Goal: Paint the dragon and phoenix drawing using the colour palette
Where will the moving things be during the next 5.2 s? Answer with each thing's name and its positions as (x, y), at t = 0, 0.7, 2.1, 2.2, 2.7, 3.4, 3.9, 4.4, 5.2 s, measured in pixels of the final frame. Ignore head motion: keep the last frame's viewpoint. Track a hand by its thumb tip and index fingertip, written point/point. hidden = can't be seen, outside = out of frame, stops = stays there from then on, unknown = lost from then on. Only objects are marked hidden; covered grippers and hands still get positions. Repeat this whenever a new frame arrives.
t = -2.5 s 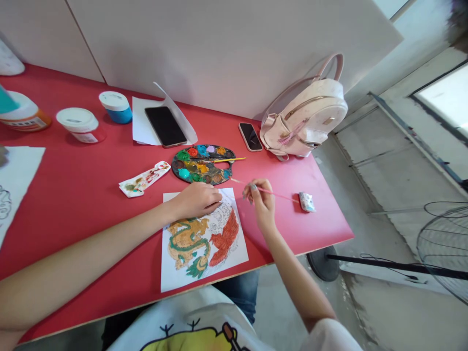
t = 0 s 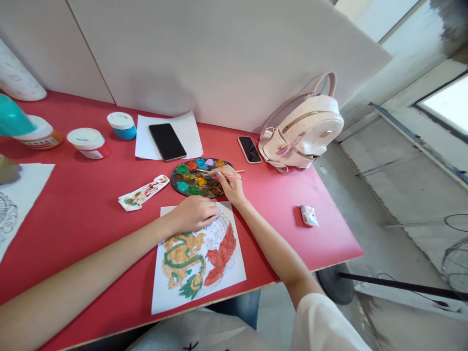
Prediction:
pink paintbrush: (221, 175) (220, 176) (220, 173) (220, 173) (227, 172) (262, 254) (243, 284) (239, 290) (238, 288)
right hand: (217, 171)/(207, 176) (217, 173)/(208, 176) (221, 169)/(209, 174) (221, 170)/(209, 173) (224, 170)/(216, 169) (263, 245)/(259, 263) (238, 274)/(230, 294) (227, 282)/(221, 302) (228, 280)/(223, 299)

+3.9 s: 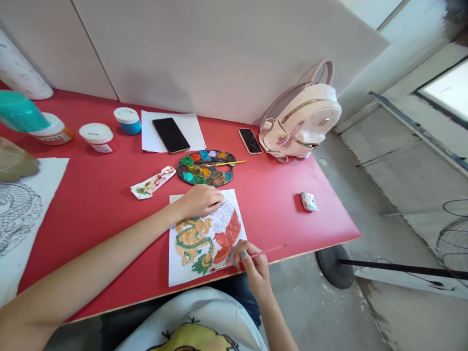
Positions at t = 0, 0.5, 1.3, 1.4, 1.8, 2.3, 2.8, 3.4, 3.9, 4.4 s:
pink paintbrush: (249, 257) (245, 263) (244, 262) (245, 261) (249, 259) (249, 259) (244, 267) (249, 263) (247, 265) (247, 267)
right hand: (243, 249)/(237, 268) (234, 256)/(229, 274) (234, 255)/(231, 272) (235, 254)/(231, 270) (238, 252)/(234, 269) (239, 252)/(235, 266) (233, 261)/(227, 277) (236, 257)/(231, 270) (234, 259)/(230, 272) (234, 261)/(229, 273)

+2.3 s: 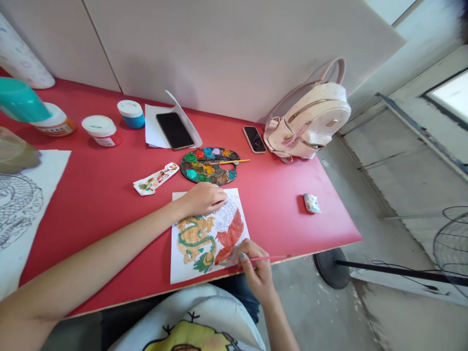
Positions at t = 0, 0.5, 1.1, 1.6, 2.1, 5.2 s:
pink paintbrush: (252, 259) (248, 268) (253, 264) (250, 265) (251, 267) hidden
right hand: (242, 252)/(238, 266) (236, 261)/(229, 277) (240, 257)/(234, 270) (238, 259)/(232, 272) (237, 261)/(231, 272) unknown

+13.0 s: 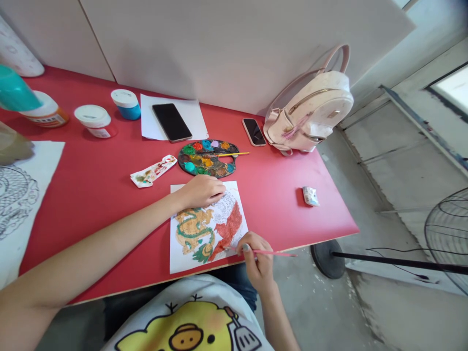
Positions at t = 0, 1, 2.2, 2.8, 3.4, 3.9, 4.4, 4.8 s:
pink paintbrush: (256, 252) (252, 253) (247, 259) (248, 257) (247, 260) (252, 251) (246, 260) (263, 243)
right hand: (244, 246)/(236, 258) (242, 249)/(234, 263) (236, 251)/(230, 263) (239, 249)/(234, 262) (239, 251)/(234, 263) (242, 247)/(237, 260) (238, 250)/(233, 263) (247, 237)/(239, 245)

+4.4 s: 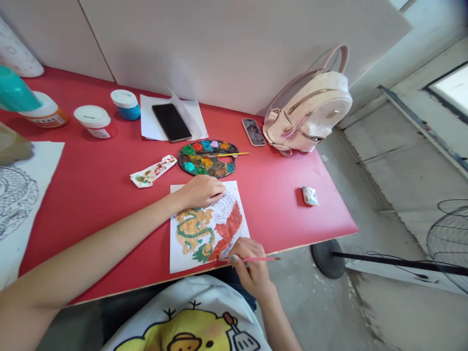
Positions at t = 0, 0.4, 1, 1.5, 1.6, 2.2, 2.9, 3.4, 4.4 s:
pink paintbrush: (246, 259) (263, 242) (224, 159) (223, 160) (221, 160) stops
right hand: (238, 249)/(233, 262) (247, 236)/(239, 244) (230, 158)/(219, 157) (224, 161)/(215, 159) stops

